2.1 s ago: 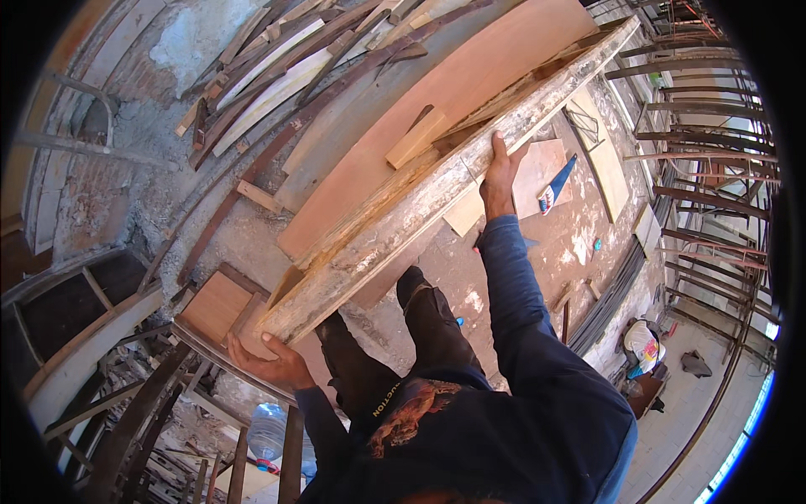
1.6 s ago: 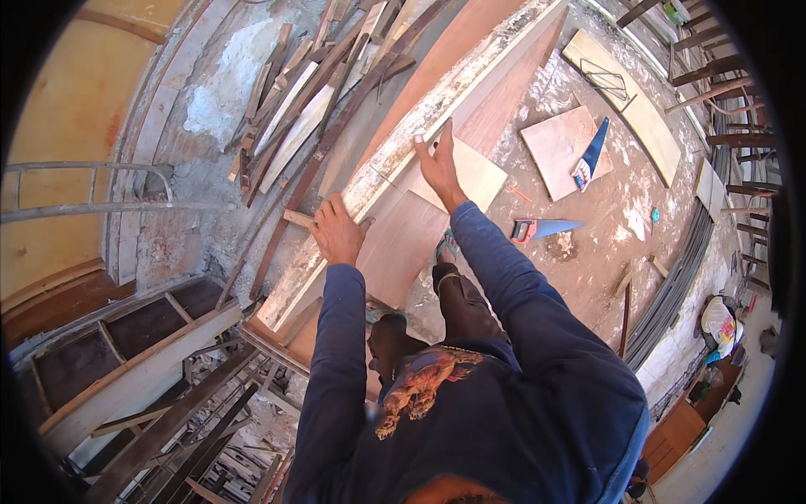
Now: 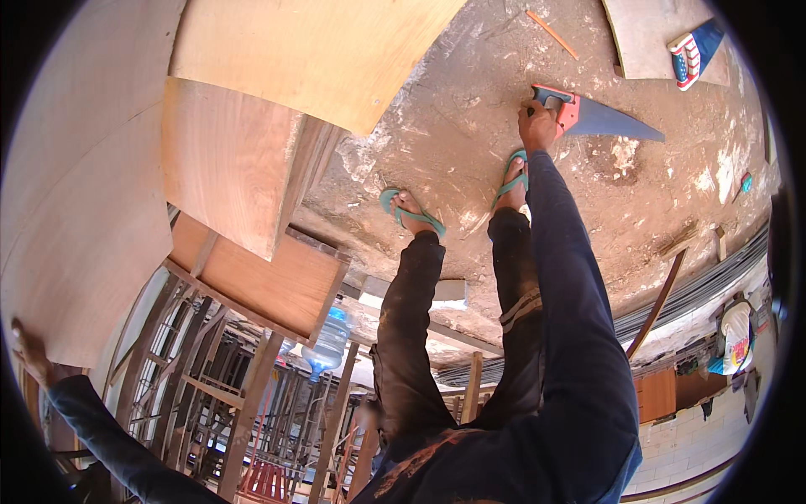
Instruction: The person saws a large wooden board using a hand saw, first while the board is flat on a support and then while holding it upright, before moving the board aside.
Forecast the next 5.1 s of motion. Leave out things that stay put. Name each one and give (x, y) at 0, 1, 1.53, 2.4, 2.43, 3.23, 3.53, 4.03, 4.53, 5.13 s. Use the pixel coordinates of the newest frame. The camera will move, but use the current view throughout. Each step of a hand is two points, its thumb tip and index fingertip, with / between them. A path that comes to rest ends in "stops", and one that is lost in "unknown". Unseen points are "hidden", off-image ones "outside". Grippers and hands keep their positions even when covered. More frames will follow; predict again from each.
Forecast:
hand saw with orange handle: (589, 117) (729, 170) (141, 59) (131, 96) (131, 99) (269, 162) (76, 66) (106, 59) (78, 64) (196, 128)
right hand: (518, 109)/(525, 102) outside unknown

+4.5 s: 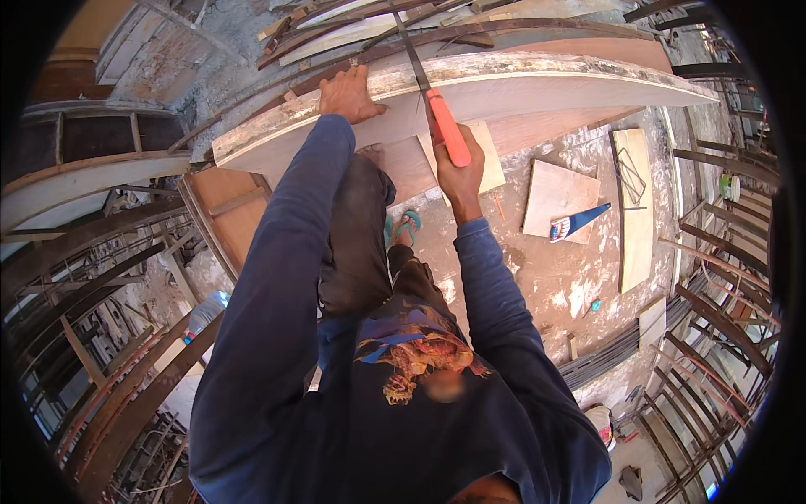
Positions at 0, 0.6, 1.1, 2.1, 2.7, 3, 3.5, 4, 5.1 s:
hand saw with orange handle: (428, 91) (439, 165) (449, 192) (457, 198) (437, 108) (455, 212) (454, 209) (455, 206) (438, 128)
right hand: (443, 149)/(445, 132) (453, 225)/(458, 203) (462, 250)/(466, 226) (466, 249)/(471, 230) (452, 164)/(457, 141) (464, 258)/(470, 240) (463, 262)/(470, 242) (462, 249)/(469, 233) (453, 183)/(459, 164)

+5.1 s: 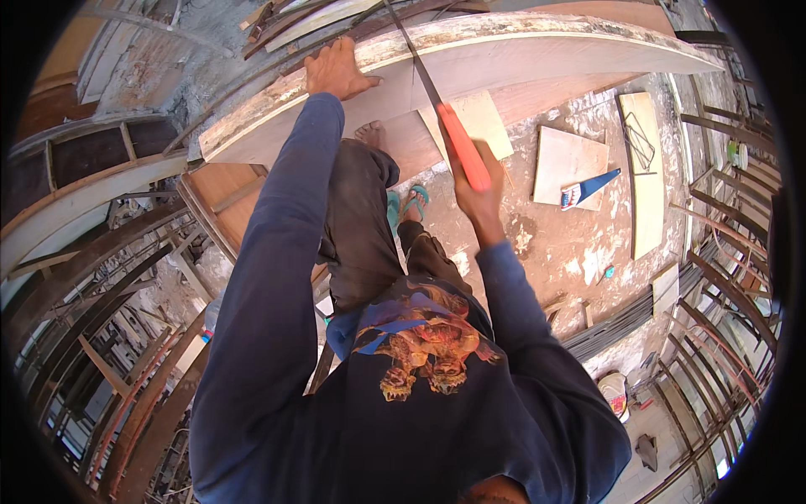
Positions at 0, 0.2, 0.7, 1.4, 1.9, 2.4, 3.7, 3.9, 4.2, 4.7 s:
large plywood-faced wooden board: (456, 67) (454, 64) (451, 62) (440, 53) (438, 51) (434, 52) (423, 48) (444, 46) (437, 44) (438, 48)
hand saw with orange handle: (438, 103) (427, 99) (438, 128) (443, 148) (442, 152) (436, 148) (429, 131) (412, 53) (415, 87) (414, 73)
left hand: (380, 81)/(351, 53) (375, 77)/(345, 50) (352, 50)/(326, 22) (367, 49)/(339, 14) (370, 39)/(343, 6) (381, 26)/(336, 0) (377, 24)/(336, 8) (393, 18)/(350, 3) (394, 15)/(350, 2) (396, 19)/(352, 9)
right hand: (458, 160)/(463, 140) (447, 155)/(451, 133) (456, 184)/(458, 164) (457, 185)/(460, 170) (456, 195)/(459, 175) (449, 190)/(451, 172) (449, 178)/(447, 155) (416, 75)/(416, 67) (426, 123)/(428, 105) (422, 100)/(422, 86)

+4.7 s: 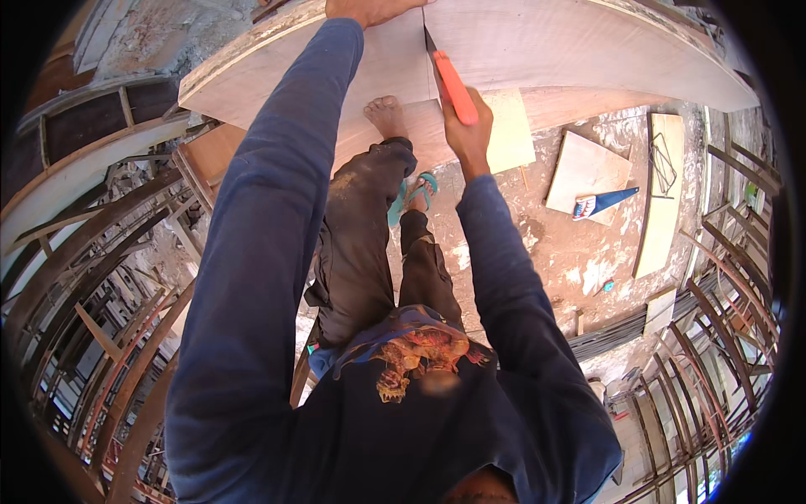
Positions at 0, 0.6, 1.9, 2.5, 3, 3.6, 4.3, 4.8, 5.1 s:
large plywood-faced wooden board: (479, 43) (473, 39) (481, 32) (492, 35) (494, 36) (483, 36) (470, 36) (470, 35) (487, 38)
hand saw with orange handle: (445, 68) (452, 110) (448, 87) (453, 57) (458, 62) (441, 54) (459, 154) (451, 146) (451, 73)
left hand: (431, 1)/outside outside outside outside outside outside outside outside outside
right hand: (450, 103)/(453, 86) (461, 162)/(465, 138) (454, 131)/(457, 110) (453, 87)/(457, 74) (461, 93)/(464, 75) (444, 83)/(450, 75) (469, 211)/(473, 185) (462, 204)/(466, 177) (452, 107)/(454, 89)

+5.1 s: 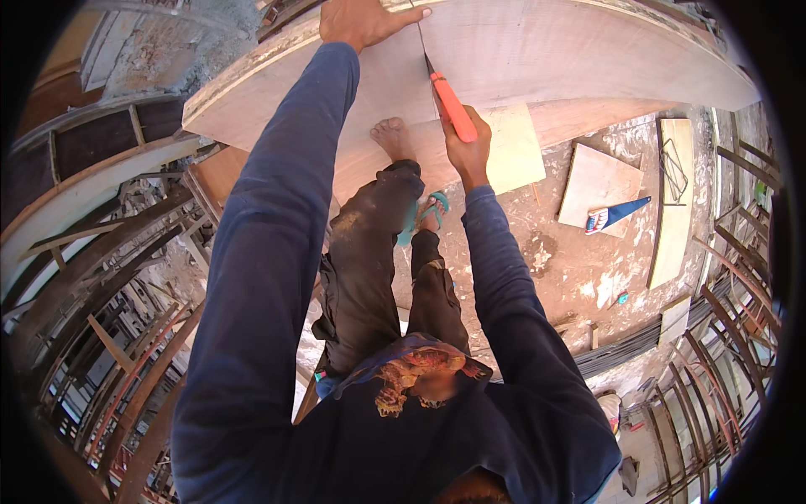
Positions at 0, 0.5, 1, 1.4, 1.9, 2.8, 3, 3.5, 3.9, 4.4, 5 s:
large plywood-faced wooden board: (479, 53) (472, 46) (471, 51) (454, 45) (456, 47) (454, 49) (470, 46) (473, 47) (449, 46) (446, 49) (454, 47)
hand saw with orange handle: (445, 92) (431, 85) (437, 80) (452, 151) (443, 131) (449, 169) (437, 84) (440, 91) (452, 179) (453, 186) (440, 135)
left hand: (423, 16)/outside (419, 3)/outside outside outside outside outside outside outside outside outside outside
right hand: (448, 127)/(449, 108) (430, 108)/(437, 99) (443, 108)/(444, 92) (464, 198)/(465, 177) (453, 170)/(457, 157) (458, 212)/(463, 197) (446, 129)/(447, 110) (447, 134)/(450, 121) (461, 216)/(467, 202) (462, 222)/(468, 209) (455, 176)/(459, 162)

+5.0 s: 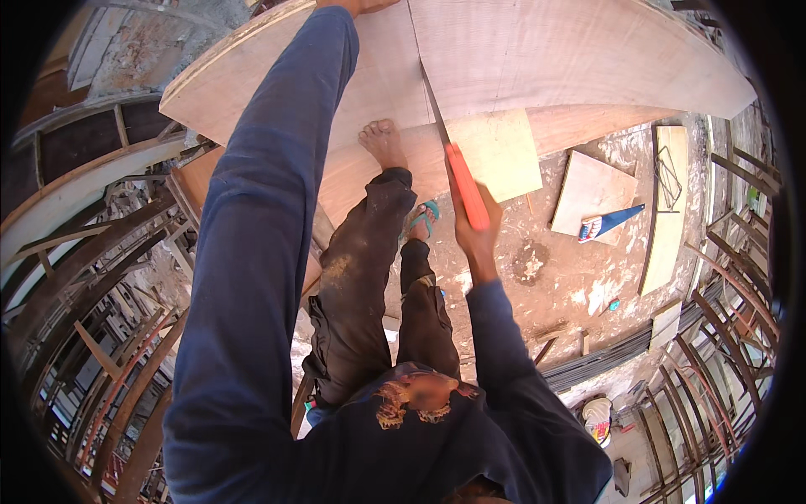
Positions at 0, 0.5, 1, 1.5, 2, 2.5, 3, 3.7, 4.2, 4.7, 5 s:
hand saw with orange handle: (451, 147) (459, 150) (459, 156) (457, 161) (457, 164) (459, 165) (462, 186) (450, 96) (451, 130) (453, 159) (454, 152)
right hand: (464, 192)/(468, 178) (464, 194)/(469, 179) (469, 207)/(471, 182) (468, 210)/(470, 186) (466, 205)/(470, 192) (468, 212)/(470, 189) (473, 231)/(476, 208) (454, 141)/(457, 121) (459, 177)/(462, 157) (462, 200)/(466, 184) (462, 194)/(467, 176)

